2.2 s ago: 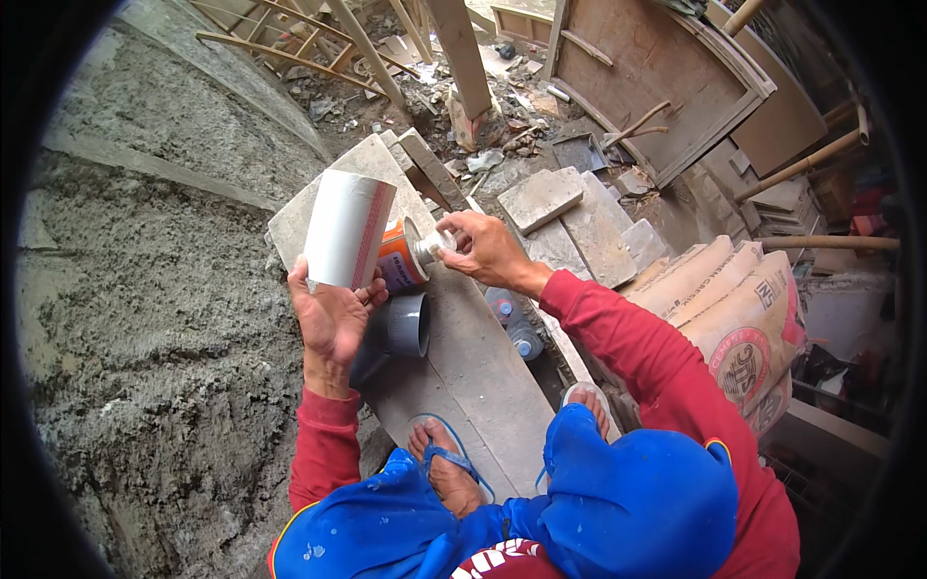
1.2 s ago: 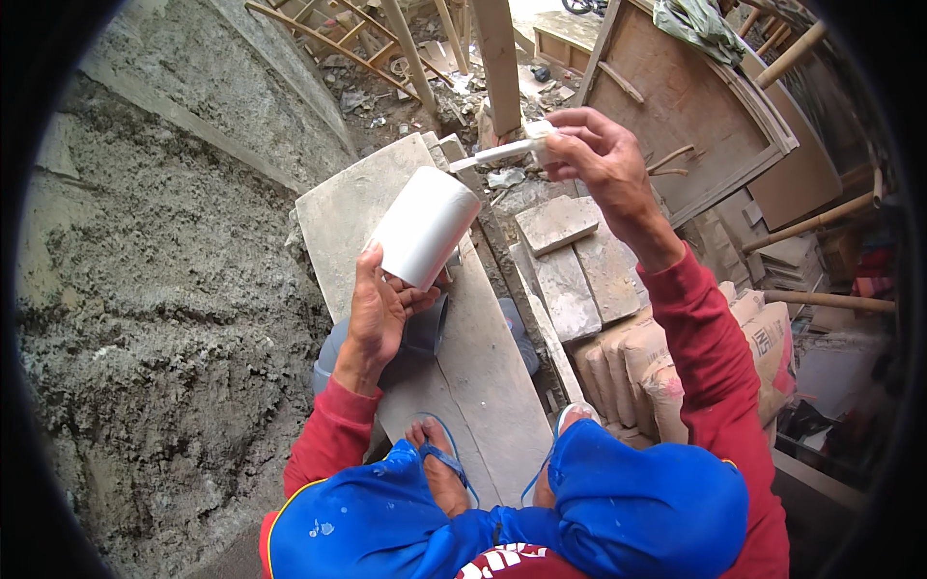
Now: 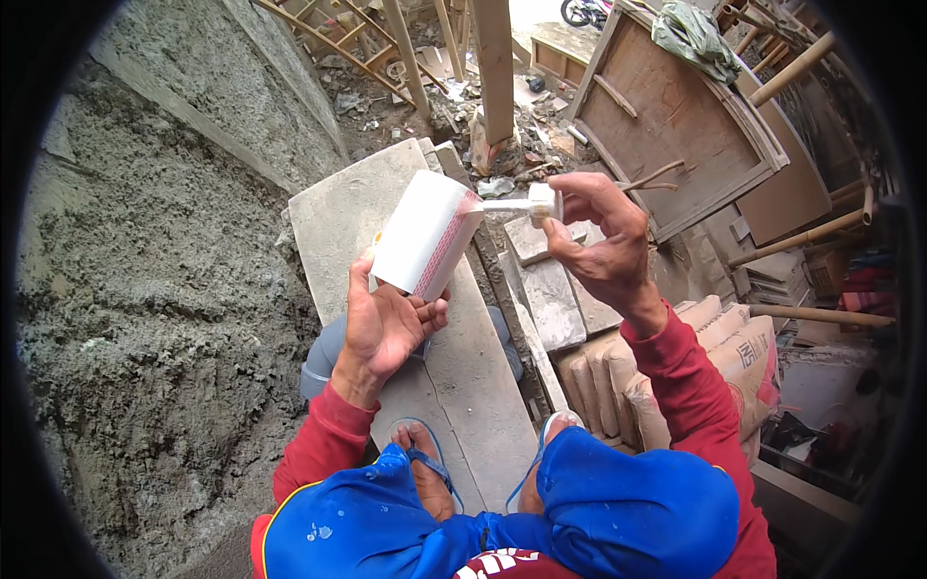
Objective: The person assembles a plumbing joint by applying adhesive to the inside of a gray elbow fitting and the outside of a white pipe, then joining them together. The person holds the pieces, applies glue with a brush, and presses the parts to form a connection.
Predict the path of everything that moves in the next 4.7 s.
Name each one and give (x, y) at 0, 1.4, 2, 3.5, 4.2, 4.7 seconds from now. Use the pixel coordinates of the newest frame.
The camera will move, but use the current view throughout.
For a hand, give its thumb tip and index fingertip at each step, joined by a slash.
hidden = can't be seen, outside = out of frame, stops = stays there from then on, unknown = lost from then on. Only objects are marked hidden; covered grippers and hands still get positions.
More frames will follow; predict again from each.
short white PVC pipe: (427, 234) (410, 235) (431, 251) (368, 210) (372, 200) (327, 201)
orange-labeled glue can: (421, 261) (421, 261) (421, 261) (421, 261) (403, 252) (385, 209)
white cap with glue brush: (533, 204) (553, 211) (515, 161) (487, 251) (439, 248) hidden
left hand: (363, 252)/(433, 258) (352, 257)/(416, 250) (409, 293)/(381, 236) (361, 253)/(326, 224) (360, 237)/(331, 215) (319, 236)/(302, 228)
right hand: (548, 222)/(549, 182) (560, 225)/(568, 188) (526, 171)/(513, 140) (489, 258)/(494, 241) (438, 250)/(443, 233) (401, 206)/(398, 190)

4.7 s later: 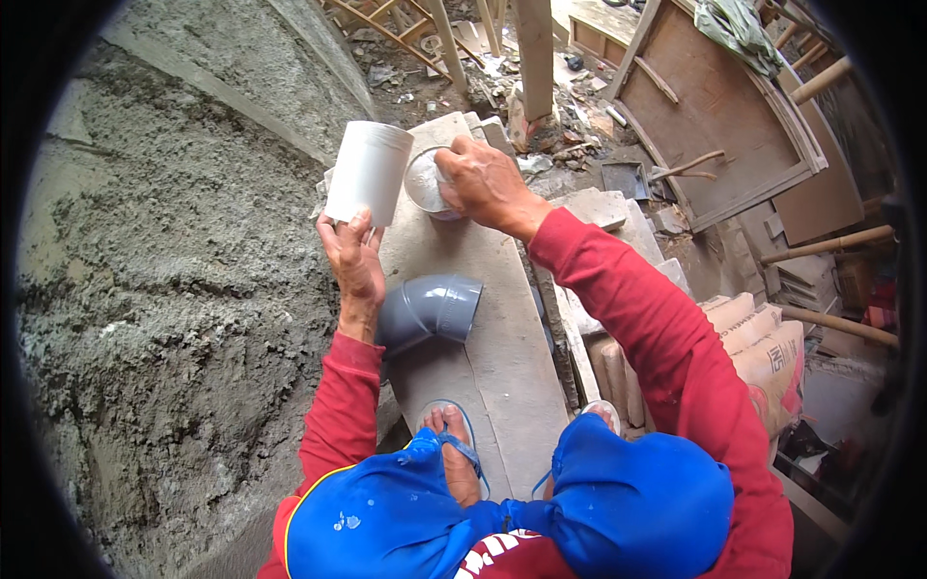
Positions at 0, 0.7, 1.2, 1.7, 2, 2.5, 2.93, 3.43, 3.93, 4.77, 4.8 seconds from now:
short white PVC pipe: (368, 175) (469, 200) (552, 257) (525, 310) (521, 301) stops
left hand: (359, 212)/(339, 202) (480, 264)/(461, 228) (419, 346)/(402, 277) (424, 340)/(412, 274) (433, 337)/(417, 271) (433, 337)/(417, 272) (434, 342)/(418, 274) (438, 347)/(423, 275) stops
right hand: (447, 182)/(444, 166) (486, 253)/(503, 194) (568, 283)/(586, 244) (542, 330)/(558, 282) (537, 327)/(554, 273) (537, 330)/(551, 272) (534, 321)/(548, 273) (560, 267)/(540, 258) (549, 264)/(534, 252) (539, 269)/(529, 256) (539, 268)/(530, 254)

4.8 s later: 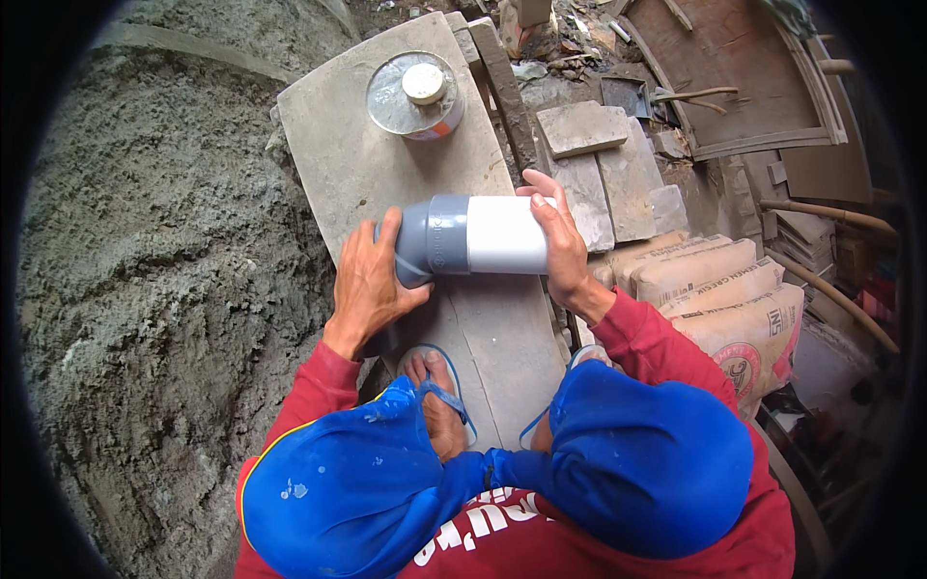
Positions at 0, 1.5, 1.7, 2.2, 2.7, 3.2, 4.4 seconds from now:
short white PVC pipe: (505, 234) (503, 234) (504, 234) (503, 235) (501, 233) (510, 219) (423, 109)
gray PVC elbow fitting: (416, 243) (418, 244) (420, 245) (419, 246) (417, 242) (410, 227) (473, 282)
left hand: (419, 289)/(398, 213) (420, 283)/(399, 211) (421, 282)/(401, 212) (422, 280)/(400, 210) (421, 281)/(398, 209) (420, 270)/(389, 187) (468, 270)/(449, 188)
right hand: (536, 200)/(524, 180) (532, 199)/(520, 175) (531, 199)/(521, 175) (528, 201)/(520, 176) (527, 199)/(518, 175) (541, 179)/(541, 146) (537, 288)/(546, 198)

